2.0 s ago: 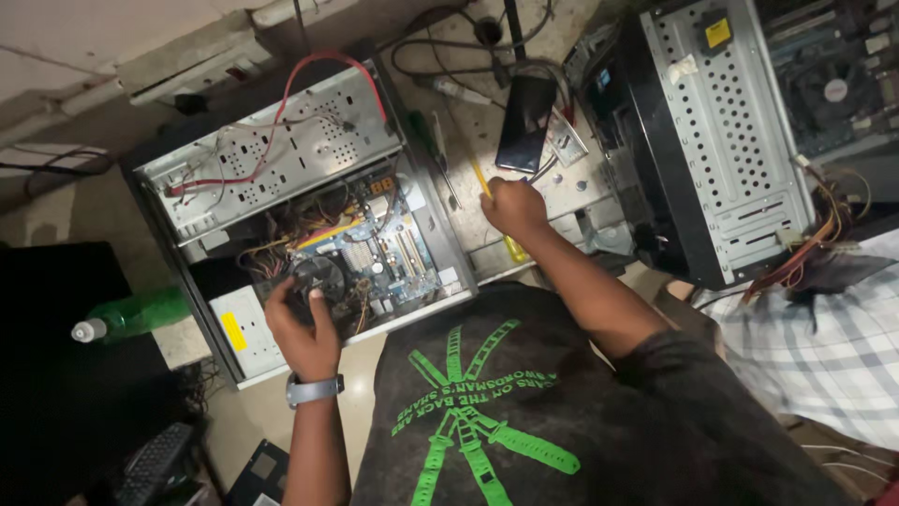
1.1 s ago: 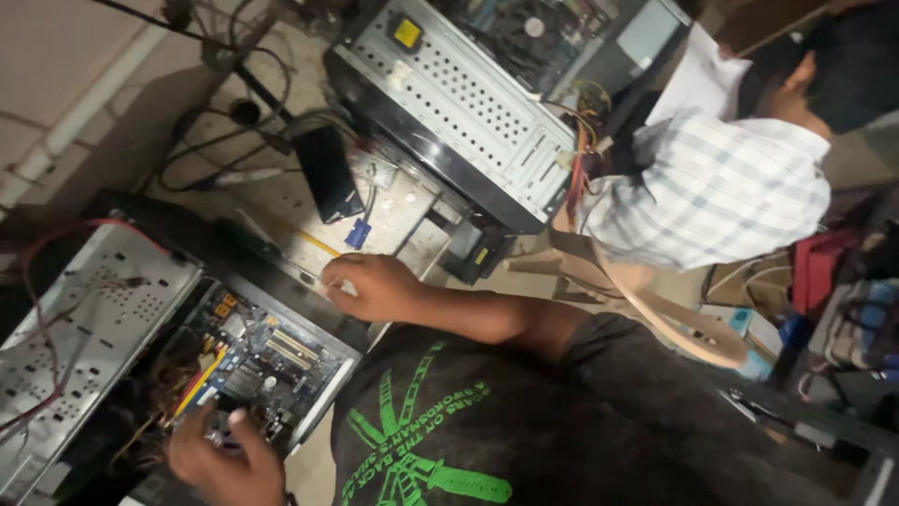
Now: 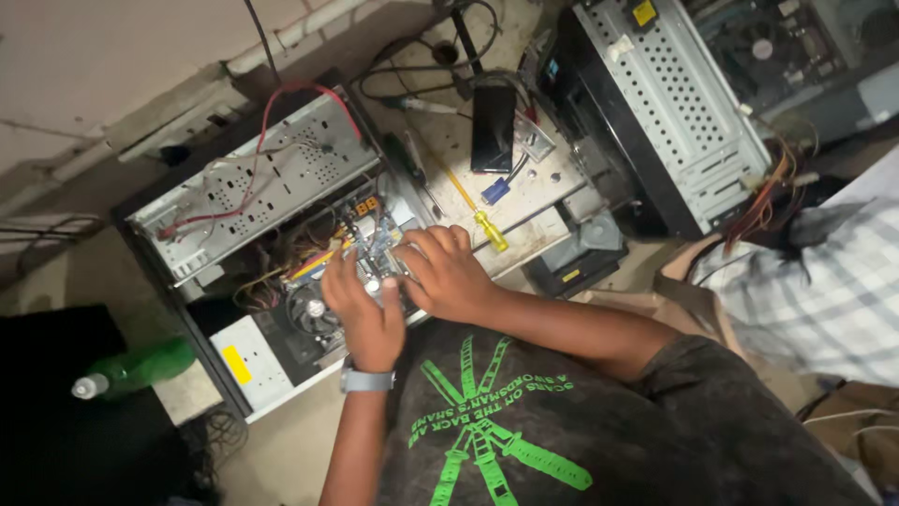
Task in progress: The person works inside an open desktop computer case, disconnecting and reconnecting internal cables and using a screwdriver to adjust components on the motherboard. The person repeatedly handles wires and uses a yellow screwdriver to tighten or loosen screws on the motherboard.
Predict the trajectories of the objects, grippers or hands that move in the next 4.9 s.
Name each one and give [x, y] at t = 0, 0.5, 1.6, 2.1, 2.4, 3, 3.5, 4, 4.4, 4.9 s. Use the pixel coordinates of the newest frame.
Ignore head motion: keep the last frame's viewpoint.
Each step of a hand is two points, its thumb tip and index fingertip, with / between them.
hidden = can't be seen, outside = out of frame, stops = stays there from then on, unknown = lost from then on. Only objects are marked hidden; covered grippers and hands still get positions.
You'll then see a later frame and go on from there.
left hand: [389, 281]/[353, 253] [332, 310]/[285, 283] [334, 295]/[289, 262] [340, 282]/[299, 248] [340, 278]/[299, 245] [343, 273]/[303, 242] [343, 271]/[303, 240] [344, 270]/[304, 239] [343, 270]/[303, 238] [330, 294]/[289, 260]
right hand: [404, 284]/[395, 252] [376, 290]/[374, 243] [374, 273]/[384, 225] [380, 260]/[394, 216] [384, 258]/[397, 211] [387, 253]/[399, 208] [388, 250]/[401, 207] [390, 249]/[404, 206] [385, 250]/[397, 207] [373, 267]/[384, 221]

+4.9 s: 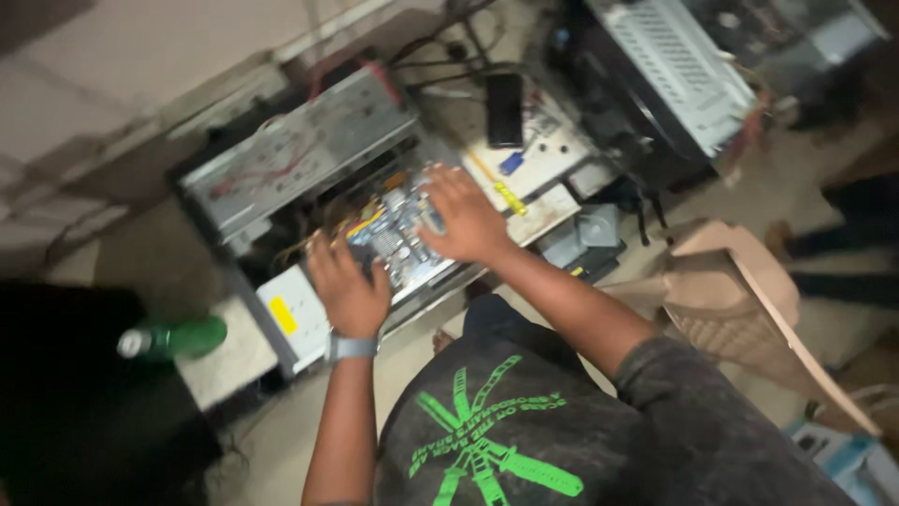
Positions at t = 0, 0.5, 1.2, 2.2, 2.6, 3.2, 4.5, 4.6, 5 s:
left hand: [377, 263]/[338, 230] [366, 278]/[329, 254] [368, 276]/[338, 255] [367, 277]/[345, 260] [368, 273]/[345, 257] [369, 269]/[347, 254] [366, 269]/[356, 258] stops
right hand: [418, 231]/[425, 187] [415, 236]/[417, 206] [412, 236]/[413, 216] [414, 235]/[417, 220] [414, 232]/[419, 218] [416, 229]/[420, 216] [414, 242]/[419, 227] stops

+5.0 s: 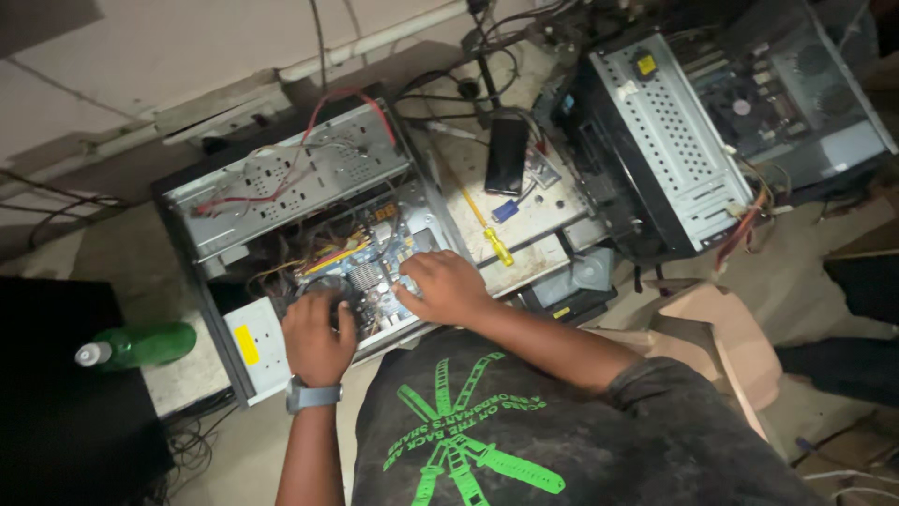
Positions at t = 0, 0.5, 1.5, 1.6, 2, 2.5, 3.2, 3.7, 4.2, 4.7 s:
green-handled screwdriver: hidden hidden [635, 274] [576, 278] [457, 313] [406, 282] [396, 298] [367, 308] [365, 316] [368, 319]
left hand: [342, 307]/[334, 292] [358, 286]/[350, 272] [462, 296]/[459, 269] [481, 299]/[485, 267] [434, 264]/[442, 252] [334, 266]/[352, 270] [385, 347]/[382, 322] [330, 370]/[329, 355] [318, 370]/[318, 359] [319, 373]/[319, 360]
right hand: [397, 289]/[404, 274] [852, 266]/outside [625, 275]/[600, 277] [567, 277]/[541, 290] [446, 305]/[467, 332] [431, 302]/[426, 281] [412, 305]/[425, 300] [380, 317]/[391, 318] [376, 324]/[385, 323] [383, 325]/[392, 325]

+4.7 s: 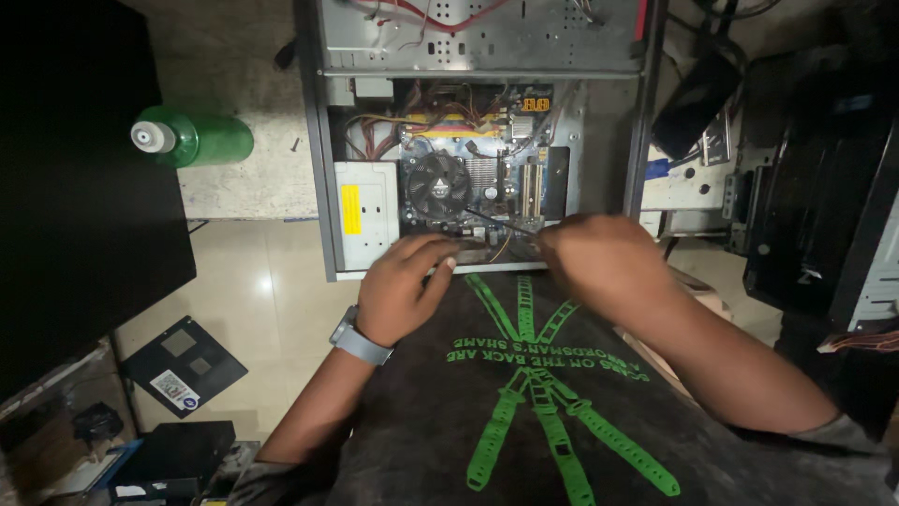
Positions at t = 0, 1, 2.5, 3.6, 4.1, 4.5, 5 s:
green-handled screwdriver: [530, 233] [475, 221] [482, 221] [473, 217] [493, 226] [507, 229] [577, 235]
left hand: [449, 261]/[453, 246] [476, 231]/[478, 218] [476, 220]/[480, 214] [468, 217]/[466, 209] [487, 227]/[494, 218] [485, 224]/[500, 215] [523, 205]/[540, 190]
right hand: [549, 251]/[554, 255] [470, 217]/[480, 238] [501, 260]/[536, 238] [476, 228]/[520, 231] [529, 221]/[536, 261] [561, 256]/[557, 274] [622, 293]/[619, 250]

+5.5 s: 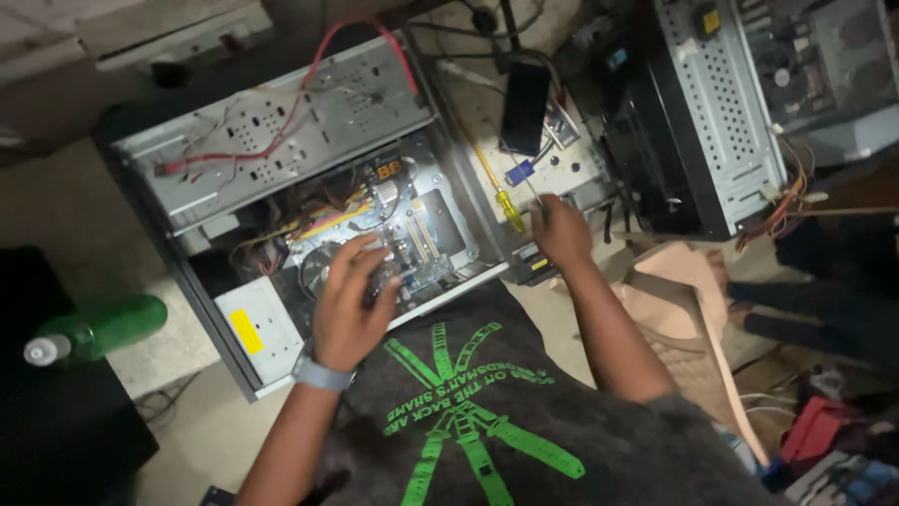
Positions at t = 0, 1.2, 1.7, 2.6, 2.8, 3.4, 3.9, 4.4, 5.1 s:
yellow screwdriver: [496, 186] [505, 180] [479, 175] [406, 241] [300, 292] [137, 400] [285, 377] [301, 372] [296, 358]
left hand: [396, 280]/[386, 250] [374, 301]/[371, 283] [377, 299]/[375, 281] [380, 202]/[422, 216] [234, 246]/[295, 267] [1, 404]/[98, 414] [348, 352]/[327, 337] [365, 337]/[346, 320] [359, 334]/[338, 319]
right hand: [531, 209]/[537, 199] [507, 201]/[520, 189] [477, 191]/[487, 184] [492, 304]/[480, 304] [453, 325]/[445, 329] [427, 355]/[430, 340] [486, 280]/[490, 256] [477, 298]/[482, 269] [479, 301]/[471, 283]

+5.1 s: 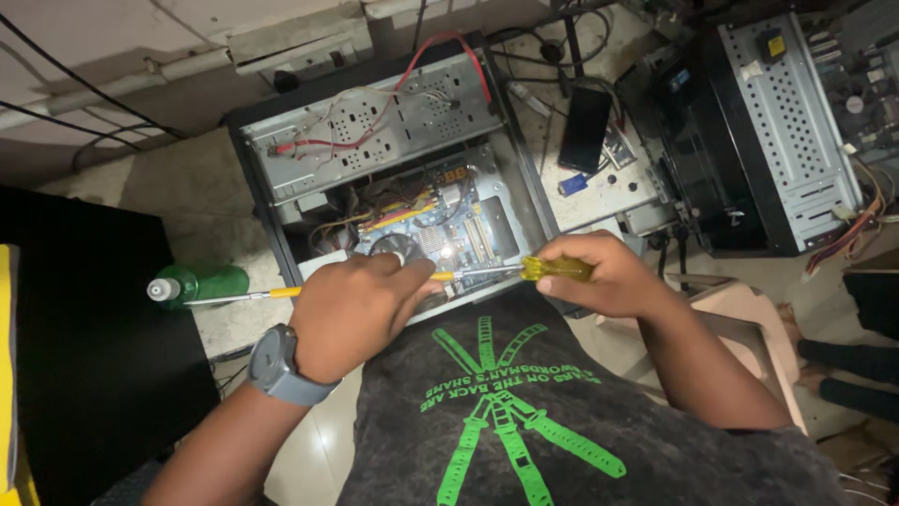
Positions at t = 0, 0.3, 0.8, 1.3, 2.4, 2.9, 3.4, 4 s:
yellow screwdriver: [393, 282] [395, 283] [400, 283] [395, 282] [415, 282] [425, 278] [722, 236] [669, 207]
left hand: [435, 292]/[417, 278] [436, 292]/[422, 275] [437, 293]/[426, 273] [449, 295]/[437, 276] [475, 296]/[463, 291] [497, 296]/[489, 278] [394, 277]/[387, 257] [386, 295]/[382, 280]
right hand: [542, 287]/[536, 272] [546, 284]/[536, 278] [545, 273]/[533, 278] [536, 294]/[532, 274] [514, 308]/[514, 290] [517, 306]/[515, 283] [781, 271]/[788, 243] [722, 215]/[735, 212]

